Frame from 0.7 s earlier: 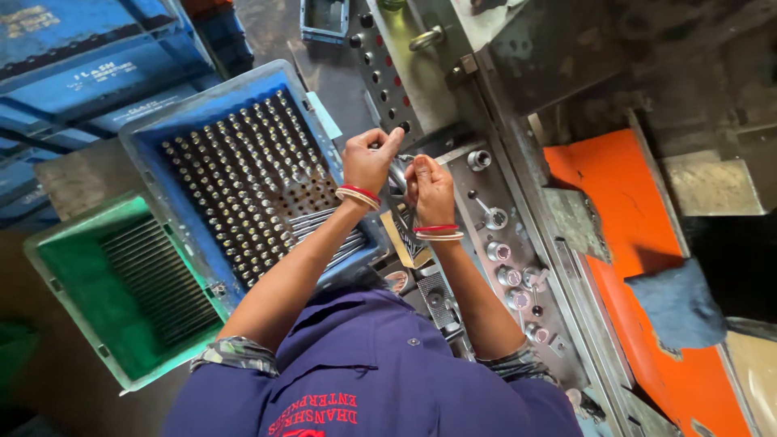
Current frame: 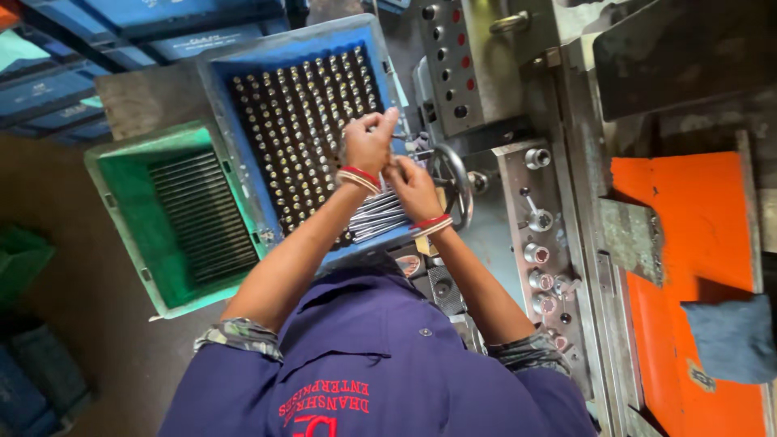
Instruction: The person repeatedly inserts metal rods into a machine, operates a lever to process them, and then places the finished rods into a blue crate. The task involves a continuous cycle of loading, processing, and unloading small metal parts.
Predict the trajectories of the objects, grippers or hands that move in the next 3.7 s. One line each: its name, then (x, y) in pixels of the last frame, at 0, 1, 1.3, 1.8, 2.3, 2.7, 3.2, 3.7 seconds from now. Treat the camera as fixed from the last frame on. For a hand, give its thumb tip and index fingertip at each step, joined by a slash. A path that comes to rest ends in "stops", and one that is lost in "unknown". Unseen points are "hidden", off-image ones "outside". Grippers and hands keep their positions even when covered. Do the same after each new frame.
shiny metal rod: hidden (420, 204) (392, 176) (390, 193) (395, 207) (397, 207) (397, 210) (318, 192)
left hand: (396, 98)/(392, 126) (395, 123)/(378, 125) (378, 149)/(370, 157) (384, 146)/(389, 163) (411, 181)/(399, 176) (408, 185)/(401, 202) (425, 186)/(409, 204) (334, 137)/(338, 141)
right hand: (392, 165)/(392, 166) (414, 214)/(418, 205) (410, 198)/(413, 191) (402, 214)/(411, 221) (412, 237)/(411, 238) (411, 238)/(414, 227) (415, 234)/(417, 261) (452, 334)/(449, 345)

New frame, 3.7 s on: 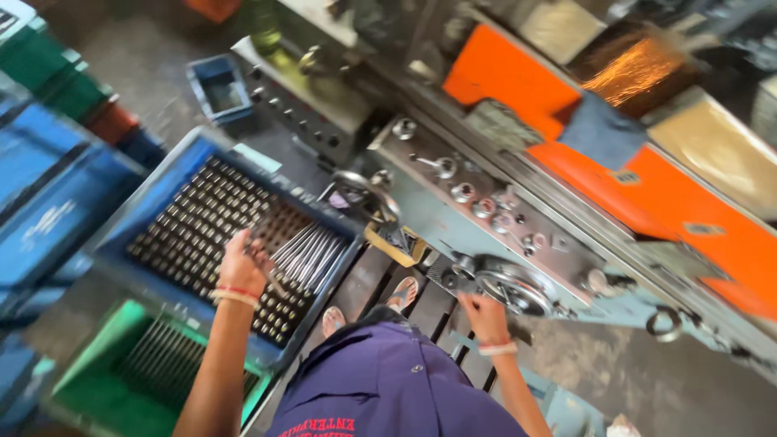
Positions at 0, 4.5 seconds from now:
shiny metal rod: (265, 272) (646, 100)
left hand: (243, 222)/(250, 223) (680, 23)/(669, 42)
right hand: (458, 296)/(465, 307) outside

